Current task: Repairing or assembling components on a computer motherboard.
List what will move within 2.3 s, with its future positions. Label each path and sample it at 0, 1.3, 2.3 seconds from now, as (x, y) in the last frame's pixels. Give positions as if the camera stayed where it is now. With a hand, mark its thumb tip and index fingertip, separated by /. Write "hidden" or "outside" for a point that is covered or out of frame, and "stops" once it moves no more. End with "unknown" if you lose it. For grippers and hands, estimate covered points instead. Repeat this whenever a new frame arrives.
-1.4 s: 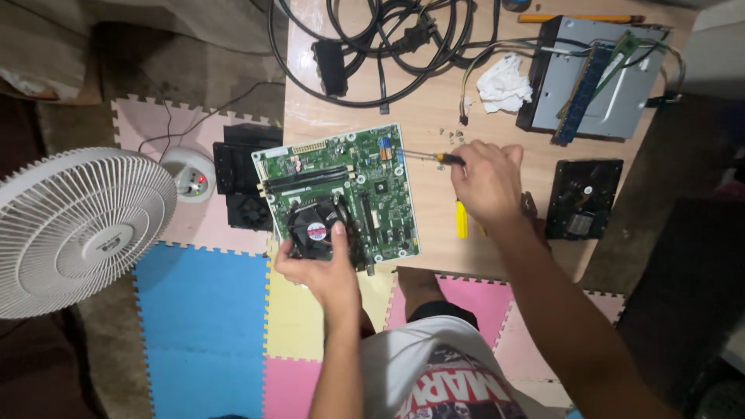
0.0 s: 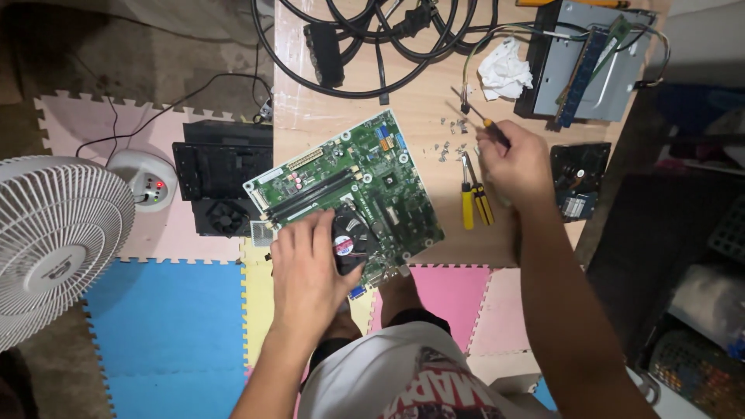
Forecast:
green motherboard with CPU fan: (346, 204) (347, 201) (332, 175)
black and orange screwdriver: (489, 126) (485, 155) (394, 152)
left hand: (356, 270)/(329, 209) (366, 257)/(327, 201) (364, 242)/(334, 182)
right hand: (480, 144)/(482, 138) (465, 164)/(470, 167) (387, 185)/(382, 181)

